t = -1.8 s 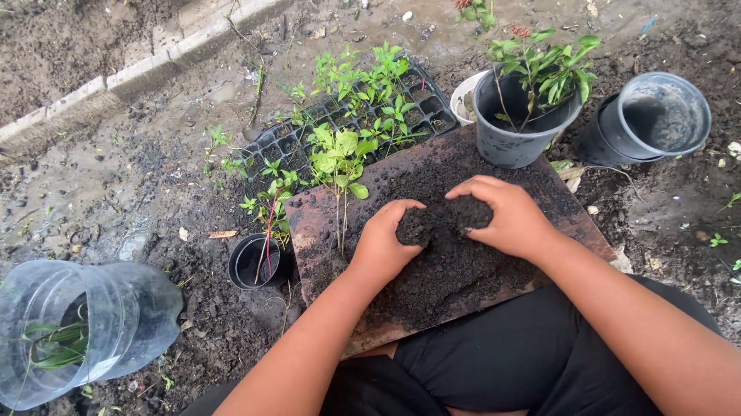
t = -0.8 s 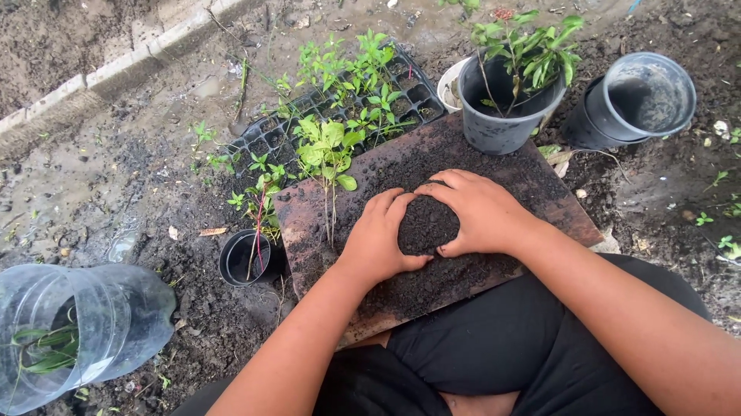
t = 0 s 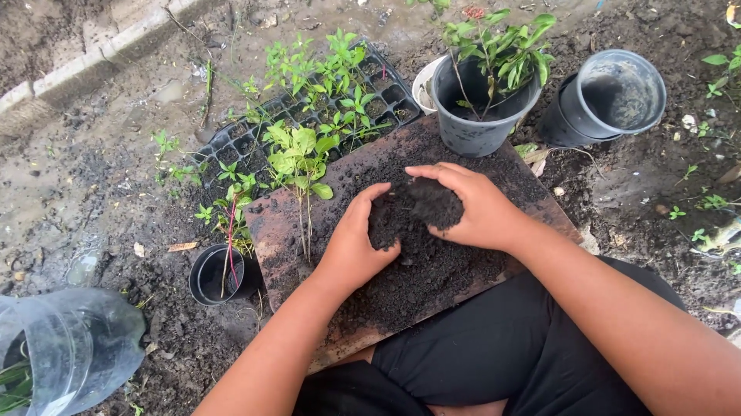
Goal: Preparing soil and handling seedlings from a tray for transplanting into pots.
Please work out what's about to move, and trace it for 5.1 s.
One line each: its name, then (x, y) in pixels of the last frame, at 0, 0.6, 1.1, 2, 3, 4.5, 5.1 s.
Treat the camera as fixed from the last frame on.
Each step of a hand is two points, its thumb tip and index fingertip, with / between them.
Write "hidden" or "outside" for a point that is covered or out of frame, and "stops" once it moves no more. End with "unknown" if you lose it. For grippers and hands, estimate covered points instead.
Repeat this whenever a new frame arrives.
pile of dark soil: (415, 217) (410, 230) (417, 221) (403, 231) (384, 238) (404, 236) (406, 224)
left hand: (395, 239)/(387, 180) (421, 278)/(380, 180) (414, 230)/(393, 177) (365, 200)/(382, 188) (332, 187)/(362, 178) (379, 218)/(386, 182) (338, 219)/(329, 171)
right hand: (428, 224)/(409, 171) (421, 266)/(408, 169) (437, 216)/(408, 180) (411, 252)/(394, 177) (397, 242)/(387, 201) (403, 220)/(413, 178) (366, 263)/(344, 219)

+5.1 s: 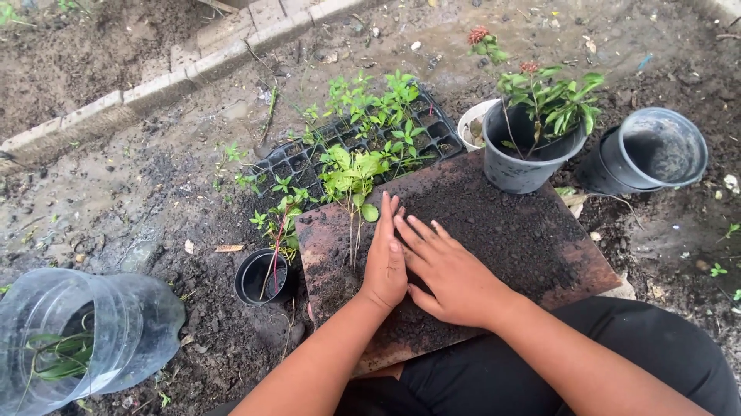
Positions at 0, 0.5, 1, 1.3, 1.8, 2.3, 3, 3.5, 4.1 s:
leafy green seedling bunch: (353, 195) (353, 195) (353, 195) (353, 195) (353, 194) (381, 180) (360, 112) (365, 118) (368, 116)
pile of dark soil: (454, 252) (456, 253) (440, 259) (442, 259) (435, 263) (445, 250) stops
left hand: (390, 240)/(383, 194) (388, 238)/(390, 193) (400, 236)/(420, 202) (414, 243)/(407, 197) (373, 247)/(352, 225) (365, 238)/(360, 210) (405, 201)/(392, 172) (405, 191)/(393, 162) (406, 188)/(395, 158)
right hand: (410, 286)/(393, 240) (406, 286)/(393, 237) (437, 254)/(458, 213) (422, 272)/(409, 237) (447, 247)/(436, 230) (420, 300)/(411, 251) (426, 322)/(427, 253) (417, 321)/(419, 249) (416, 327)/(412, 264)

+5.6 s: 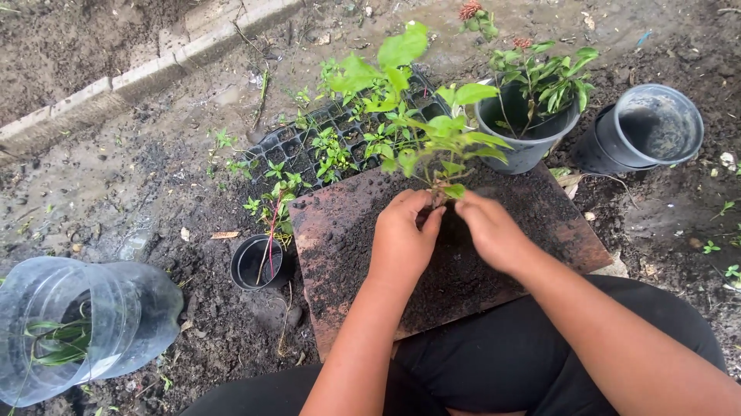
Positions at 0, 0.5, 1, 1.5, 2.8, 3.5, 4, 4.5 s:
leafy green seedling bunch: (426, 136) (421, 140) (416, 140) (414, 143) (398, 149) (406, 148) (407, 142) (407, 142)
left hand: (436, 206)/(433, 203) (431, 213)/(429, 211) (428, 212)/(426, 208) (431, 215)/(430, 212) (397, 206)/(403, 181) (437, 212)/(421, 194) (360, 206)/(387, 171) (502, 318)/(451, 197)
right hand: (456, 204)/(433, 190) (450, 244)/(431, 192) (471, 201)/(438, 182) (441, 247)/(429, 202) (424, 266)/(414, 205) (430, 265)/(419, 195) (460, 201)/(457, 148) (525, 219)/(498, 154)

